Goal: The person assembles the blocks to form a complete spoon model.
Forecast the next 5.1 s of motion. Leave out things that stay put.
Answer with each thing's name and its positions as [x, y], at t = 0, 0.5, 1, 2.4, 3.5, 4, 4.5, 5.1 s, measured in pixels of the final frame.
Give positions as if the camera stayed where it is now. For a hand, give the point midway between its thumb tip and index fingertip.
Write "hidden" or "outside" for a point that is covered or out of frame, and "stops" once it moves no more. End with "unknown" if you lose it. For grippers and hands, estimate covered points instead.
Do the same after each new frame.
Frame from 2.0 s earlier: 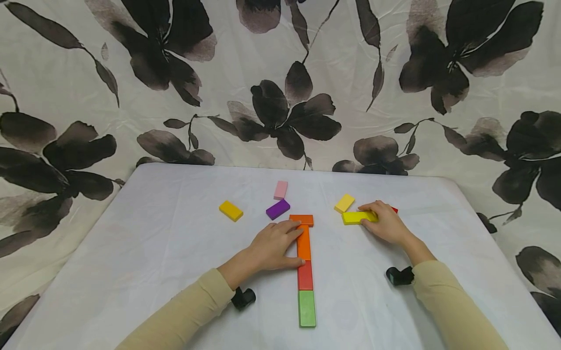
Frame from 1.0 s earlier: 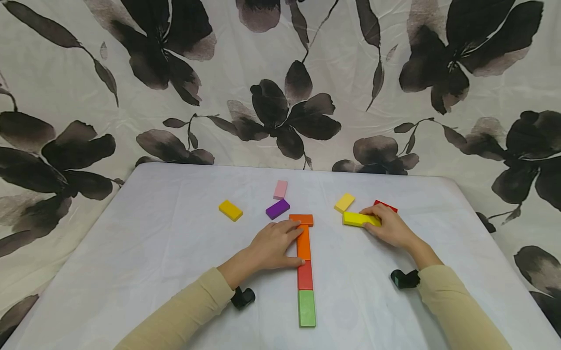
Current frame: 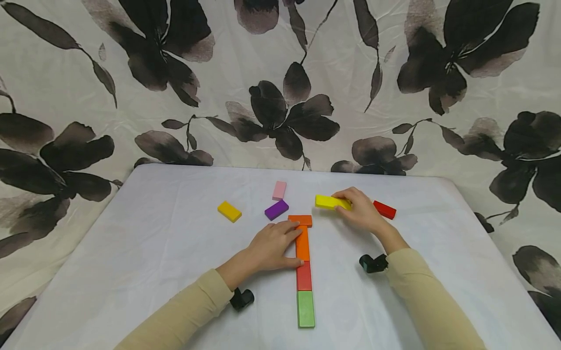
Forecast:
long bright yellow block: [332, 203] [317, 202] [308, 207] [299, 210] stops
right hand: [325, 202] [310, 201] [301, 205] [293, 207] [301, 208] [307, 200] [327, 193] [337, 199]

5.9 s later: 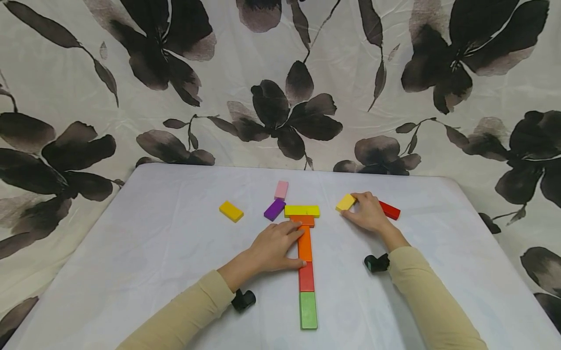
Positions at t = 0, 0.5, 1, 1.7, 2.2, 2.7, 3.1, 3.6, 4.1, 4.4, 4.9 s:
small pale yellow block: [346, 203] [342, 202] [333, 195] [321, 193] [317, 196] stops
right hand: [338, 203] [335, 201] [325, 193] [315, 192] [310, 194] stops

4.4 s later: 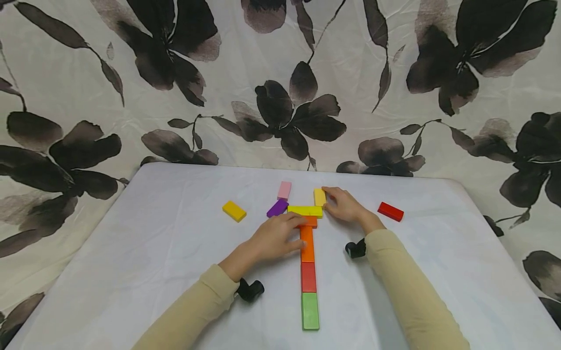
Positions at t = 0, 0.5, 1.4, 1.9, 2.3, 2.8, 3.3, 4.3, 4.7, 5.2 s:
purple block: [277, 208] [277, 208] [278, 209] [275, 209] [275, 211] [276, 212] [284, 201] [297, 196] [295, 196] [290, 195]
left hand: [297, 232] [280, 213] [275, 210] [274, 211] [270, 211] [270, 210] [277, 200] [289, 194] [288, 194] [282, 194]

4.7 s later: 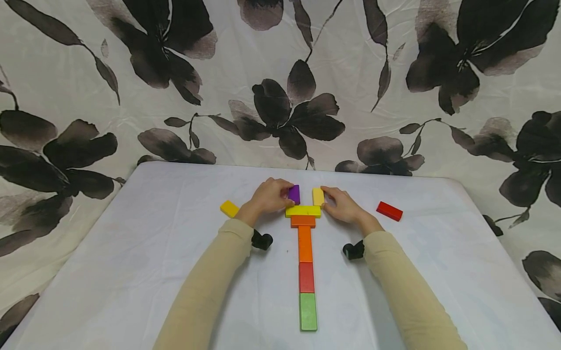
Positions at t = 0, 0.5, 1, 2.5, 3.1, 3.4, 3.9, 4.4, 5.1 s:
left hand: [286, 194] [280, 193] [278, 195] [276, 194] [250, 194] [236, 200] [227, 209] [225, 210] [233, 206]

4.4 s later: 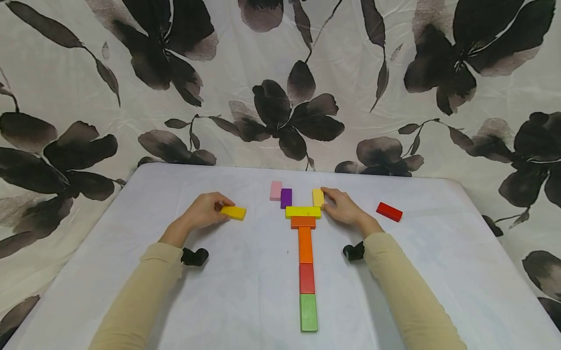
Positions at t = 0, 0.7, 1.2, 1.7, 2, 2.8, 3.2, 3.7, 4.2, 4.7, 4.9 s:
golden yellow block: [233, 212] [242, 207] [267, 200] [288, 198] [296, 198] [303, 200] stops
left hand: [225, 211] [233, 206] [257, 200] [278, 198] [286, 198] [293, 199] stops

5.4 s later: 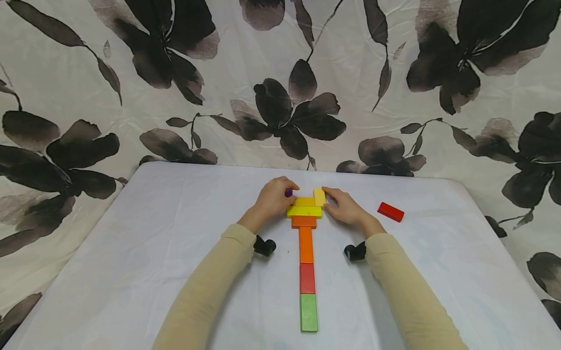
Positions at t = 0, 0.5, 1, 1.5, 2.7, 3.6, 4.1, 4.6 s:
pink block: [275, 183] [275, 183] [276, 188] [275, 187] [272, 187] [294, 185] [301, 189] [304, 192]
left hand: [289, 193] [271, 185] [270, 188] [264, 188] [261, 189] [282, 186] [289, 188] [291, 190]

